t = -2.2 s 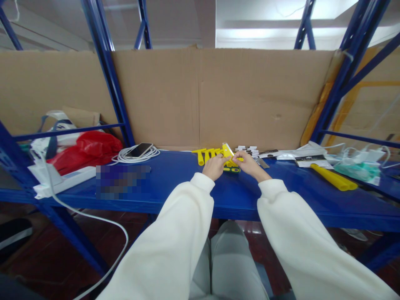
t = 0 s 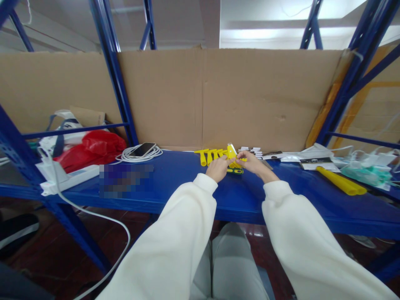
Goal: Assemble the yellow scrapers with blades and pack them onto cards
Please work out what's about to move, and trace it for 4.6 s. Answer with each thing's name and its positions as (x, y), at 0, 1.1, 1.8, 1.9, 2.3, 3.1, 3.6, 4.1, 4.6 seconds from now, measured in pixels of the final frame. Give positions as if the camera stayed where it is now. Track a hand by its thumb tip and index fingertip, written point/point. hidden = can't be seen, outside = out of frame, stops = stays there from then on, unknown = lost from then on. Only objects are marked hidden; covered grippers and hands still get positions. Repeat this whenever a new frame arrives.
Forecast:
yellow scraper with blade: (231, 153) (231, 150) (230, 150) (230, 149) (231, 149) (231, 148) (230, 148) (230, 150) (222, 163)
left hand: (226, 164)/(235, 160) (224, 161)/(232, 155) (224, 160)/(232, 154) (224, 160)/(232, 153) (223, 160)/(233, 153) (224, 160)/(233, 152) (224, 160)/(233, 151) (223, 163)/(235, 151) (228, 159)/(223, 144)
right hand: (234, 160)/(238, 159) (233, 157)/(235, 158) (236, 155)/(236, 157) (236, 155)/(236, 157) (235, 154)/(236, 156) (233, 153)/(236, 156) (234, 151)/(240, 153) (235, 152)/(238, 153) (264, 158)/(262, 160)

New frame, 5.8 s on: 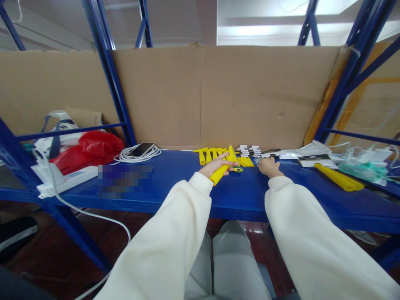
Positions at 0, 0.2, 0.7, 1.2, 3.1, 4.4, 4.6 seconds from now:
green and yellow screwdriver: (234, 170) (234, 170) (234, 170) (234, 170) (235, 167) (247, 147) (247, 147)
left hand: (234, 163)/(228, 152) (234, 163)/(228, 152) (233, 163)/(228, 152) (236, 165)/(232, 152) (223, 158)/(216, 149) stops
right hand: (259, 164)/(258, 162) (259, 164)/(257, 163) (253, 159)/(250, 160) (235, 152)/(238, 156) (235, 171)/(235, 166) (256, 137)/(255, 146) (256, 136)/(255, 145)

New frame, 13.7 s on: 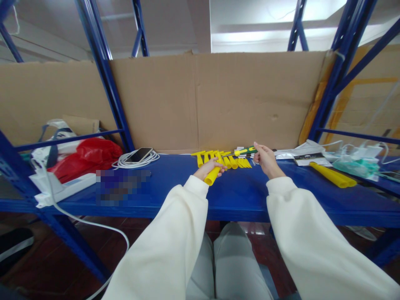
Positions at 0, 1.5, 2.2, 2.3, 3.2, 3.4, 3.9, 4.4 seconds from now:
green and yellow screwdriver: (243, 152) (244, 148) (244, 158) (242, 160) (231, 171) stops
left hand: (221, 167)/(216, 157) (224, 165)/(218, 154) (218, 160)/(209, 149) (218, 159)/(208, 148) (221, 161)/(213, 151) (221, 161)/(212, 151) (224, 160)/(220, 155) (226, 163)/(222, 156)
right hand: (252, 140)/(255, 148) (255, 139)/(257, 146) (247, 149)/(249, 154) (245, 153)/(246, 157) (236, 167)/(240, 168) (236, 167)/(240, 168) (242, 166)/(243, 166) (269, 156)/(272, 153)

